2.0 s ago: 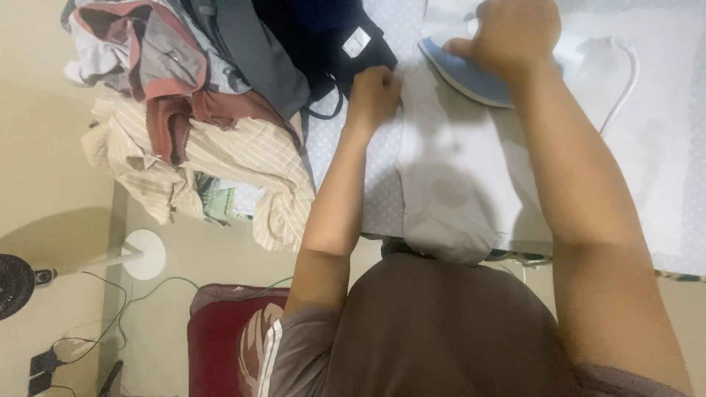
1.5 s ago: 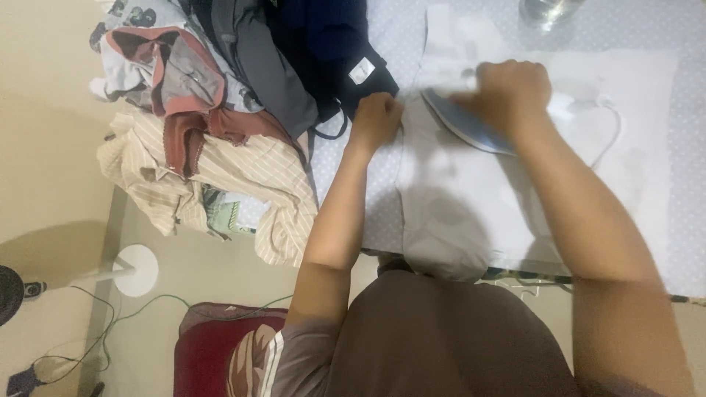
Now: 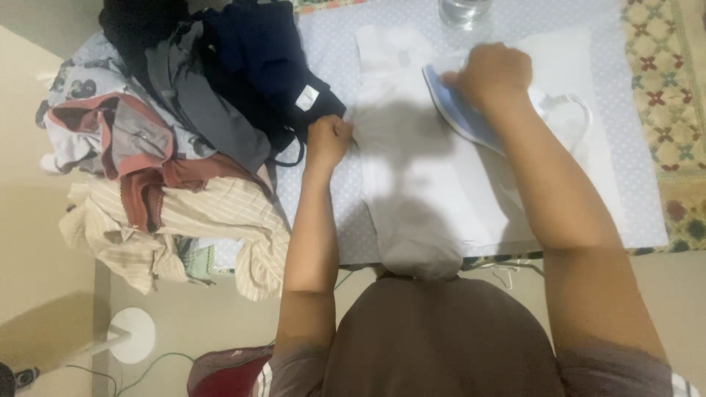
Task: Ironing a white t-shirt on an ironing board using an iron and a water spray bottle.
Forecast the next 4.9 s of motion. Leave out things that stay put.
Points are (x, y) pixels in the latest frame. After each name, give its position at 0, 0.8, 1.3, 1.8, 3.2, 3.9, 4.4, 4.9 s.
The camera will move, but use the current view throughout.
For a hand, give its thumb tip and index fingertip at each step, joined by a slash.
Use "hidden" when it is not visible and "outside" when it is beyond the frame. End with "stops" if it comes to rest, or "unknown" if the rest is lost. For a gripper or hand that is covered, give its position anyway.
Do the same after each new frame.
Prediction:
blue and white iron: (480, 110) (539, 141) (564, 91) (596, 98) (525, 84) (578, 229) (579, 177) (580, 132)
right hand: (444, 81)/(484, 79) (505, 108)/(550, 110) (545, 42)/(589, 46) (577, 52)/(620, 62) (482, 78)/(502, 45) (531, 246)/(547, 221) unknown

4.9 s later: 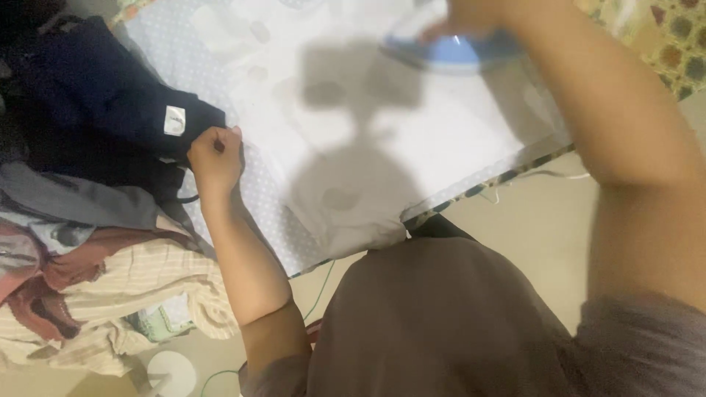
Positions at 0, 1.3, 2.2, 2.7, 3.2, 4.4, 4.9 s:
blue and white iron: (463, 42) (402, 7) (285, 90) (275, 168) (240, 154) (514, 112) outside
left hand: (235, 129)/(233, 140) (229, 132)/(228, 143) (228, 142)/(227, 148) (231, 141)/(229, 148) (233, 138)/(230, 148) (239, 123)/(221, 103) (242, 102)/(214, 88)
right hand: (427, 30)/(468, 8) (390, 11)/outside (301, 54)/(331, 16) (328, 177)/(316, 131) (278, 128)/(292, 106) (499, 66)/(526, 40) outside

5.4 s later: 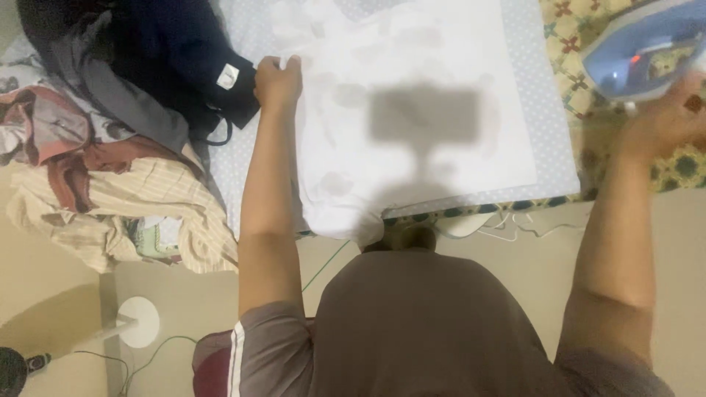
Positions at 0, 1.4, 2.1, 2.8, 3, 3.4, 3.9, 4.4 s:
blue and white iron: (645, 55) (548, 97) stops
white Spider-Man t-shirt: (403, 110) (252, 27) (395, 105) (394, 125) (396, 117) stops
clear water spray bottle: hidden (376, 4) hidden hidden hidden hidden (408, 33) (483, 159)
right hand: (678, 70)/(690, 64) (607, 48)/(603, 38) (529, 173)/(525, 169) (461, 126)/(468, 79) unknown

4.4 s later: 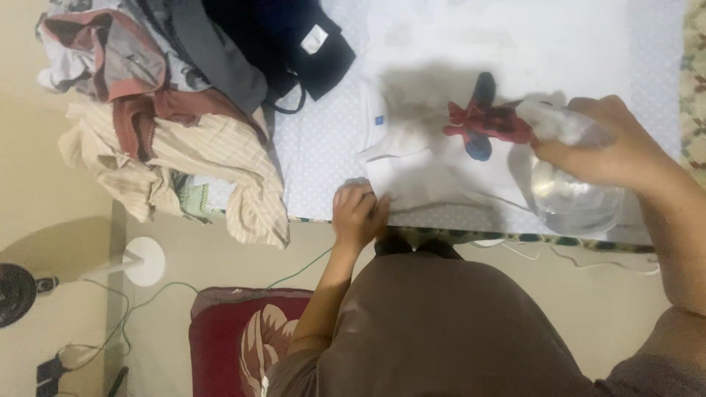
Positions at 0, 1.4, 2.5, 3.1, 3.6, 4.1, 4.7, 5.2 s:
blue and white iron: outside outside outside outside outside outside outside (692, 151)
white Spider-Man t-shirt: (485, 110) (485, 110) (483, 125) (490, 123) (495, 131) stops
clear water spray bottle: (574, 176) (668, 252) (547, 276) (533, 205) (479, 80) outside outside hidden
left hand: (387, 197)/(376, 200) (389, 196)/(374, 190) (384, 246)/(394, 244) (387, 231)/(389, 229) (393, 225)/(385, 215) (390, 224)/(387, 216) (408, 233)/(396, 216) (390, 225)/(396, 223)
right hand: (541, 148)/(561, 130) (667, 230)/(670, 225) (523, 272)/(523, 259) (512, 190)/(508, 173) (451, 45)/(464, 36) outside (581, 119)/(662, 63) unknown

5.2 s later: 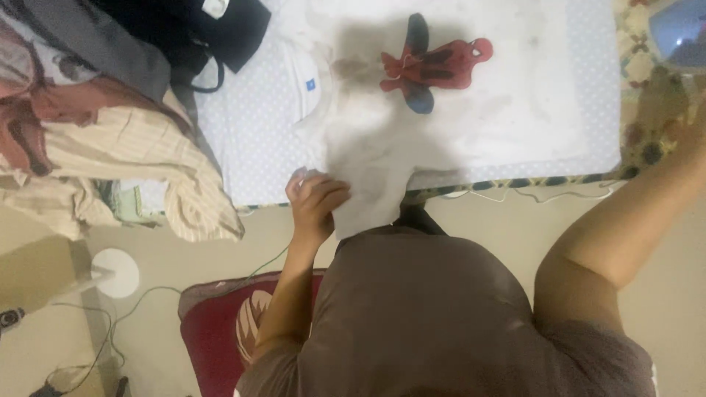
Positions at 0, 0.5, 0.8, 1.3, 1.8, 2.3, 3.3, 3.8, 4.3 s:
blue and white iron: (609, 56) (564, 82) (539, 112) (524, 129) (466, 143) (416, 154) (332, 133) (417, 148) (362, 134)
left hand: (341, 196)/(347, 193) (337, 196)/(338, 196) (335, 204)/(332, 200) (323, 209)/(318, 193) (331, 200)/(317, 203) (343, 212)/(326, 216) (341, 224)/(312, 225) (297, 164)/(280, 145) (291, 140)/(285, 142)

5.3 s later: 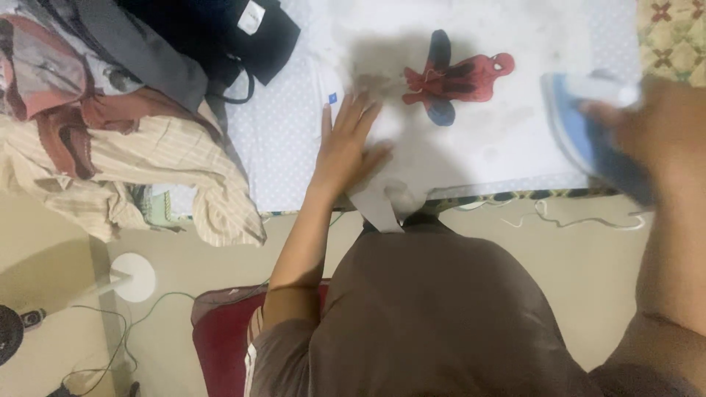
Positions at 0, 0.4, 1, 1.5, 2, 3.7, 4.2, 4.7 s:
blue and white iron: (601, 132) (585, 67) outside (488, 0) outside (397, 11) hidden hidden
left hand: (389, 151)/(377, 105) (393, 155)/(377, 101) (389, 156)/(373, 104) (389, 154)/(372, 107) (388, 151)/(372, 108) (339, 129)/(301, 100) stops
right hand: (585, 106)/(638, 111) (554, 38)/(621, 34) outside (447, 15)/outside (391, 20)/outside (371, 39)/outside unknown

